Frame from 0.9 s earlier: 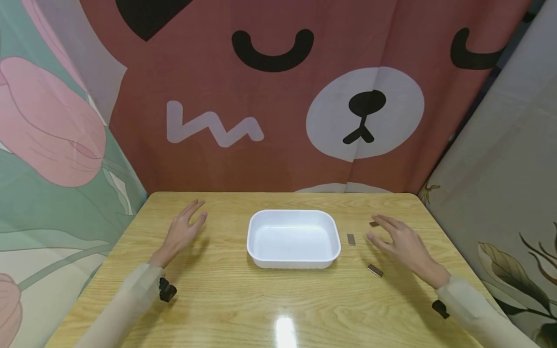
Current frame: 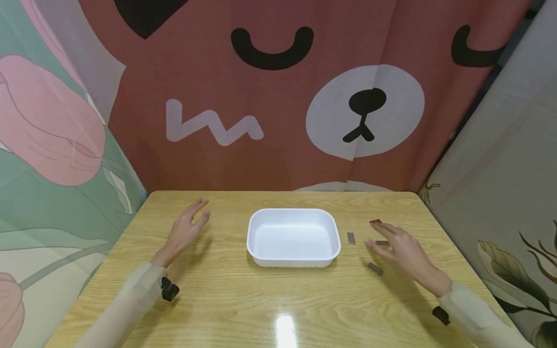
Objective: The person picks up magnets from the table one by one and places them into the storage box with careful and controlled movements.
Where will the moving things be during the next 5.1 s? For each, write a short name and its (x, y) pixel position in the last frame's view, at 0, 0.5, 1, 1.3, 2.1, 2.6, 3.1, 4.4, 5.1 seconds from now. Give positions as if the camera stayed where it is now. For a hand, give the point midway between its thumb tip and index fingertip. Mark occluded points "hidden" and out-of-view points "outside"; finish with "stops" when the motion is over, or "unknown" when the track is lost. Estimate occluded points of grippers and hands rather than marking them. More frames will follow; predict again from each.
right hand: (372, 234) (371, 239) (372, 242) (372, 244) (373, 252) (373, 257) (373, 260) (373, 271) (375, 273)

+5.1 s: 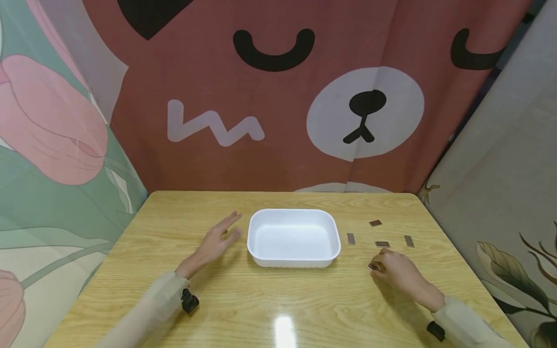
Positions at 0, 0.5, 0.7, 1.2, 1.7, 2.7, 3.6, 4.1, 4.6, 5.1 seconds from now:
left hand: (243, 223) (246, 225) (248, 226) (250, 227) (253, 230) stops

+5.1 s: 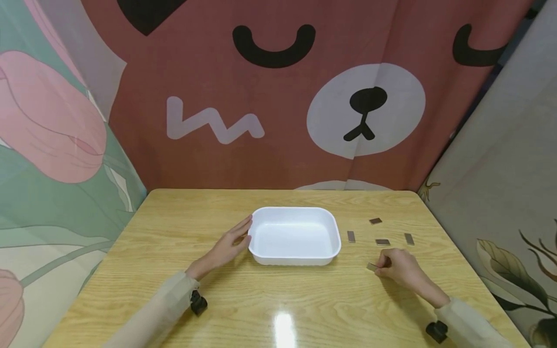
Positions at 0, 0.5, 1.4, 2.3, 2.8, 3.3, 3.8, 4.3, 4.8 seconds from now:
small rectangular metallic magnet: (372, 267) (372, 267) (369, 266) (366, 262) (364, 259) (364, 258) (363, 254) (361, 250) (358, 248)
right hand: (380, 272) (379, 272) (378, 270) (375, 266) (373, 264) (373, 262) (371, 257) (369, 253) (367, 251)

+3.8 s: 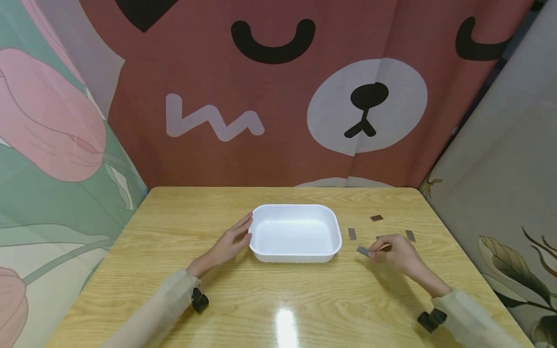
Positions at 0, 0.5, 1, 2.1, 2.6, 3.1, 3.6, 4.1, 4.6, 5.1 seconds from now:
small rectangular metallic magnet: (364, 251) (361, 248) (359, 245) (351, 237) (347, 235) (339, 234) (333, 235) (326, 235) (321, 237) (316, 237)
right hand: (372, 255) (370, 251) (368, 248) (360, 239) (356, 237) (347, 236) (341, 236) (335, 238) (329, 239) (324, 239)

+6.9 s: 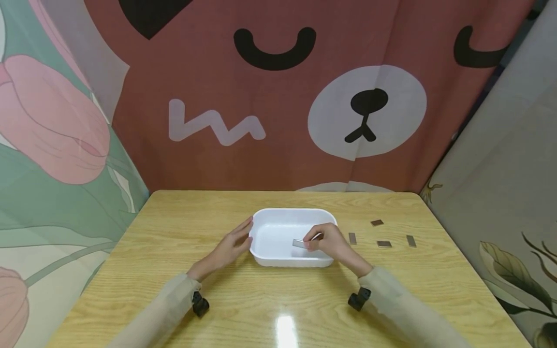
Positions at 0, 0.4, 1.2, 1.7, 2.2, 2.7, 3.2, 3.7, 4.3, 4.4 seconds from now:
small rectangular metallic magnet: (299, 244) (295, 243) (291, 244) (285, 246) (284, 248) (281, 250) (279, 252) (274, 253) stops
right hand: (306, 245) (302, 245) (297, 245) (291, 246) (289, 248) (287, 248) (285, 249) (280, 250) stops

